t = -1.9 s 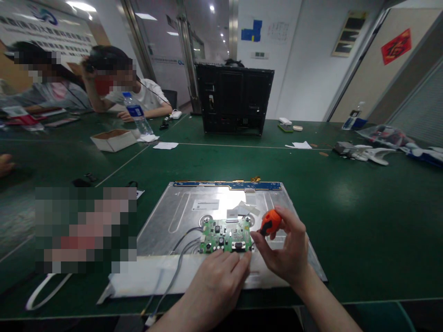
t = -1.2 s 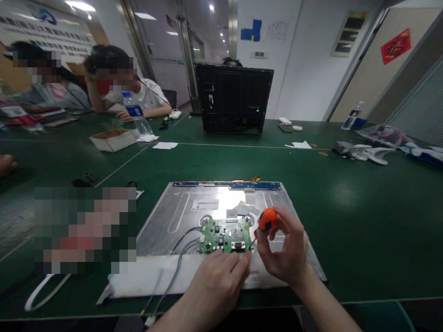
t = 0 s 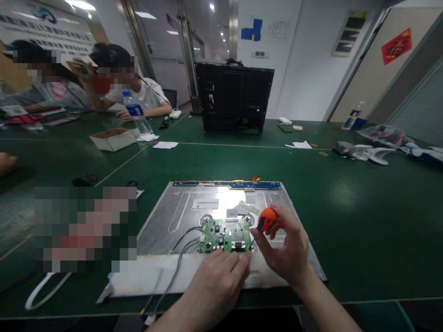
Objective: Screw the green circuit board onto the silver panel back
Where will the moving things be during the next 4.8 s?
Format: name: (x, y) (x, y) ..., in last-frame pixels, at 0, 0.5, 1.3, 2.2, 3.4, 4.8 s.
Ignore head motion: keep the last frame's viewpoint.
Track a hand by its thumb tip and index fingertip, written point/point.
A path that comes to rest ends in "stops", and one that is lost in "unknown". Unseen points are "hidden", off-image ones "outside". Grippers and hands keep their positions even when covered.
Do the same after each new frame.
orange-handled screwdriver: (266, 221) (265, 222) (263, 219) (267, 219) (264, 220) (299, 218)
left hand: (245, 268)/(251, 258) (245, 268)/(250, 260) (245, 268)/(251, 258) (244, 263)/(247, 264) (246, 246)/(253, 244) (203, 240)/(202, 224)
right hand: (257, 230)/(271, 206) (256, 234)/(273, 207) (257, 231)/(270, 203) (262, 231)/(271, 200) (258, 231)/(269, 202) (292, 227)/(291, 206)

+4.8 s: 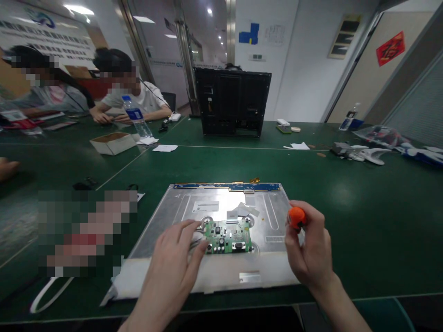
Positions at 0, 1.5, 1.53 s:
orange-handled screwdriver: (297, 219) (311, 236) (315, 235)
silver display panel with green circuit board: (221, 231) (254, 232) (258, 232)
left hand: (204, 241)/(203, 226) (194, 253)/(197, 239) (200, 256)/(203, 239)
right hand: (290, 227)/(288, 207) (306, 234)/(303, 228) (308, 232)/(306, 229)

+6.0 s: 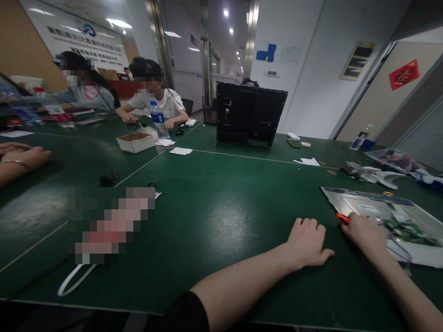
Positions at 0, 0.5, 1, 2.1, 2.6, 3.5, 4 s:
orange-handled screwdriver: hidden (392, 221) (356, 221) (207, 325) (312, 279) (285, 267) (286, 260)
silver display panel with green circuit board: hidden (401, 209) (393, 222) (284, 246) (254, 253) (240, 254) (240, 255)
left hand: (337, 253)/(320, 234) (327, 278)/(315, 258) (325, 268)/(313, 252) (255, 223)/(255, 213) (226, 224)/(236, 215) (211, 237)/(218, 230) (206, 235)/(208, 242)

